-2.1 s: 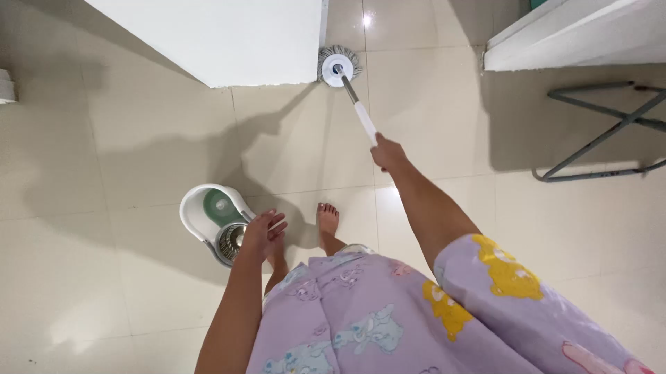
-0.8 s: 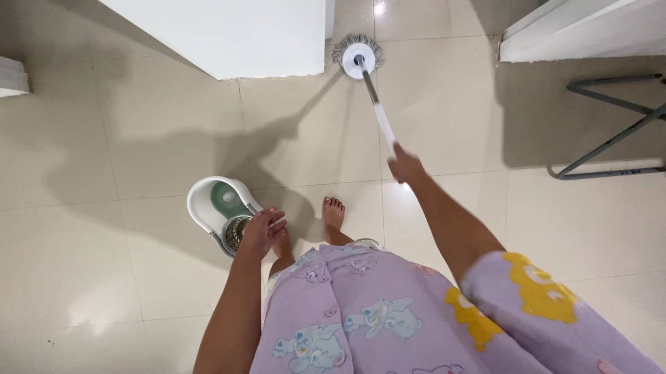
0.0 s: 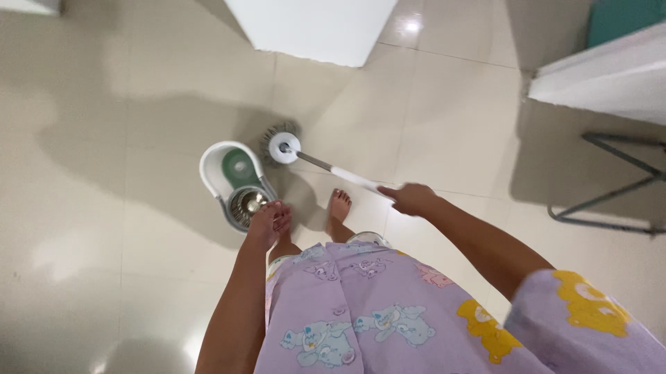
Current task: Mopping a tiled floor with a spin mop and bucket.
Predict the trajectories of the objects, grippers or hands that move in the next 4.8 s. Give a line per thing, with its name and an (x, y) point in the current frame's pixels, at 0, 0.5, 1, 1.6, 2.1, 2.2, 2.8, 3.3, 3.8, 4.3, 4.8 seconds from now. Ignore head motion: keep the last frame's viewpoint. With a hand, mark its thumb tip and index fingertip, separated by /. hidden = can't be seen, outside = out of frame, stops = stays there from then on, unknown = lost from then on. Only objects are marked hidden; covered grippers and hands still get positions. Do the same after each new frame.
spin mop with white handle: (332, 169) (269, 162) (327, 190) (250, 154) (293, 190) (289, 188) (270, 110) (310, 164) (285, 125) (289, 220) (292, 123)
left hand: (278, 204)/(280, 202) (253, 220)/(256, 216) (245, 219)/(249, 215) (198, 227)/(205, 223) (179, 219)/(187, 214) (180, 217)/(187, 213) (175, 207)/(184, 203) (184, 186)/(191, 185) (171, 191)/(179, 188) (141, 201)/(150, 200) (153, 198)/(163, 196)
right hand: (393, 206)/(378, 189) (316, 196)/(308, 181) (387, 225)/(380, 210) (285, 197)/(289, 181) (326, 243)/(331, 225) (322, 242)/(328, 226) (307, 156)/(308, 141) (338, 218)/(342, 203) (307, 175)/(315, 159) (295, 295)/(307, 268) (295, 170)/(307, 156)

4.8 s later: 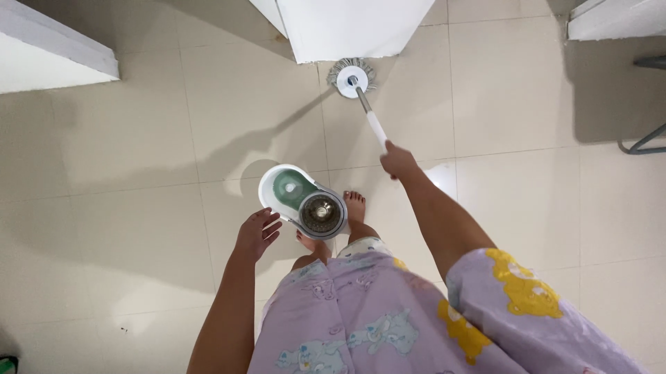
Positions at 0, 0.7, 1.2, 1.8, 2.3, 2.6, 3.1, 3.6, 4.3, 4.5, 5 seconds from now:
spin mop with white handle: (369, 112) (420, 182) (422, 123) (432, 181) (453, 184) (461, 210) (473, 81) (506, 114) (496, 39) (506, 60) (540, 191)
left hand: (266, 213)/(270, 210) (298, 189)/(301, 187) (299, 195)/(301, 194) (311, 211)/(312, 211) (313, 242)/(314, 240) (326, 225)/(327, 224) (381, 190)/(380, 189) (401, 172)/(399, 170) (406, 178)/(403, 179) (406, 186)/(403, 185) (417, 195)/(410, 194)
right hand: (384, 156)/(388, 141) (447, 242)/(449, 226) (446, 178)/(446, 162) (449, 236)/(453, 220) (478, 237)/(481, 224) (485, 273)/(490, 255) (491, 121)/(493, 108) (547, 171)/(541, 159) (522, 74)/(517, 64) (535, 103)/(530, 93) (586, 267)/(582, 242)

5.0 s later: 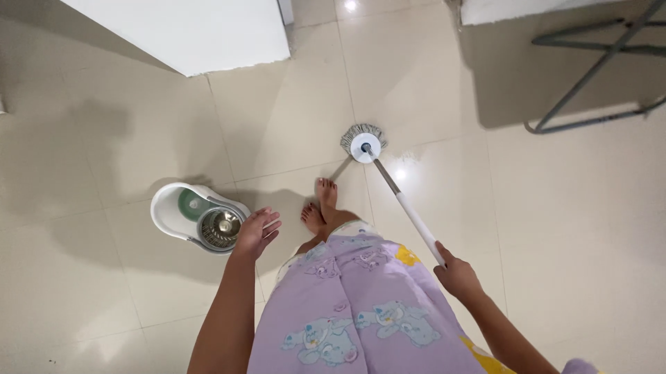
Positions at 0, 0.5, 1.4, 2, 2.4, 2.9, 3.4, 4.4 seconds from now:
spin mop with white handle: (399, 193) (388, 131) (430, 92) outside (439, 51) outside (442, 36) (459, 52)
left hand: (267, 211)/(270, 209) (282, 209)/(284, 208) (323, 175)/(323, 174) (315, 166)/(316, 166) (298, 132)/(300, 133) (292, 105)/(291, 109) (292, 73)/(289, 78) (301, 96)/(299, 99)
right hand: (437, 267)/(438, 241) (412, 184)/(414, 166) (470, 144)/(464, 126) (433, 39)/(428, 25) (474, 100)/(471, 85) (450, 22)/(446, 11) (473, 86)/(471, 71) (498, 102)/(496, 88)

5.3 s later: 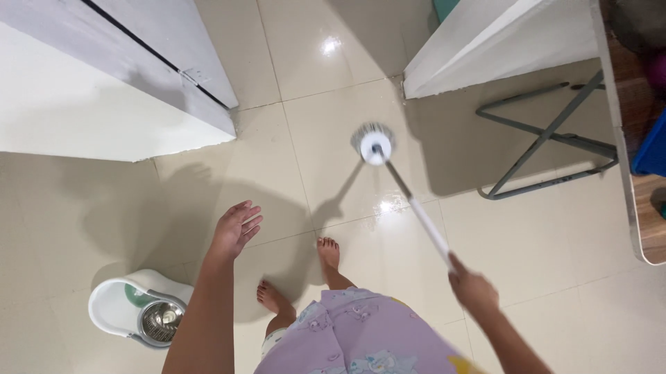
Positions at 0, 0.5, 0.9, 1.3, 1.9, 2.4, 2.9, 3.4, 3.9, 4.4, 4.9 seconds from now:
spin mop with white handle: (412, 199) (404, 126) (416, 175) (422, 249) (401, 210) (416, 295) (427, 227) (473, 263) (475, 211) (491, 233) (453, 147)
left hand: (245, 207)/(250, 204) (248, 210)/(251, 207) (259, 219)/(260, 217) (274, 234)/(275, 230) (255, 285)/(258, 278) (272, 325)/(274, 315) (289, 320)/(289, 310) (329, 287)/(325, 280) (340, 272)/(336, 266) (338, 267)/(334, 261) (329, 271)/(327, 265)
right hand: (450, 275)/(454, 252) (424, 174)/(432, 160) (445, 242)/(450, 222) (466, 331)/(465, 307) (430, 269)/(432, 246) (446, 365)/(450, 341) (456, 274)/(457, 254) (524, 331)/(523, 309) (519, 268)/(517, 249) (546, 297)/(542, 274) (492, 190)/(490, 171)

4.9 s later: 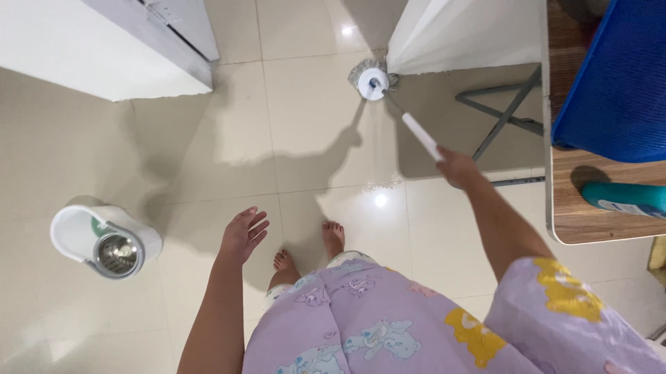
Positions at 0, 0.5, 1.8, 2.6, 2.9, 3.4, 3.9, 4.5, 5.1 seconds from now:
spin mop with white handle: (405, 115) (382, 147) (371, 50) (348, 179) (324, 198) (230, 207) (109, 212) (124, 209) (10, 197)
left hand: (252, 211)/(256, 208) (255, 184)/(260, 183) (225, 142)/(233, 144) (245, 191)/(252, 189) (253, 232)/(258, 227) (204, 267)/(210, 261) (125, 307)/(135, 299) (100, 310)/(112, 300) (37, 298)/(51, 290)
right hand: (436, 162)/(439, 145) (407, 208)/(412, 189) (386, 98)/(395, 85) (409, 234)/(401, 211) (396, 226)/(378, 211) (293, 217)/(277, 207) (153, 217)/(150, 206) (173, 207)/(170, 196) (55, 193)/(53, 186)

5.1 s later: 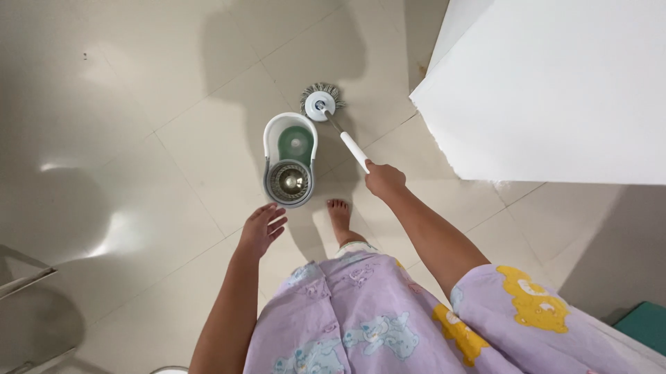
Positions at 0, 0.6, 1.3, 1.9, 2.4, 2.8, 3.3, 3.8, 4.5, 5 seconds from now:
spin mop with white handle: (343, 134) (384, 183) (329, 116) (371, 169) (277, 57) (340, 134) (285, 70) (369, 171) (327, 102) (394, 177)
left hand: (271, 208)/(276, 205) (280, 182)/(283, 180) (259, 190)/(264, 187) (258, 176)/(264, 174) (217, 144)/(224, 145) (221, 124)/(227, 125) (215, 125)/(220, 126) (244, 131)/(250, 131) (255, 150)/(261, 149) (266, 151)/(271, 151)
right hand: (370, 175)/(368, 160) (431, 239)/(427, 221) (359, 156)/(358, 141) (422, 220)/(418, 202) (313, 91)/(310, 78) (388, 186)/(386, 168) (319, 114)/(319, 100) (420, 231)/(416, 213) (361, 148)/(361, 133) (452, 238)/(448, 218)

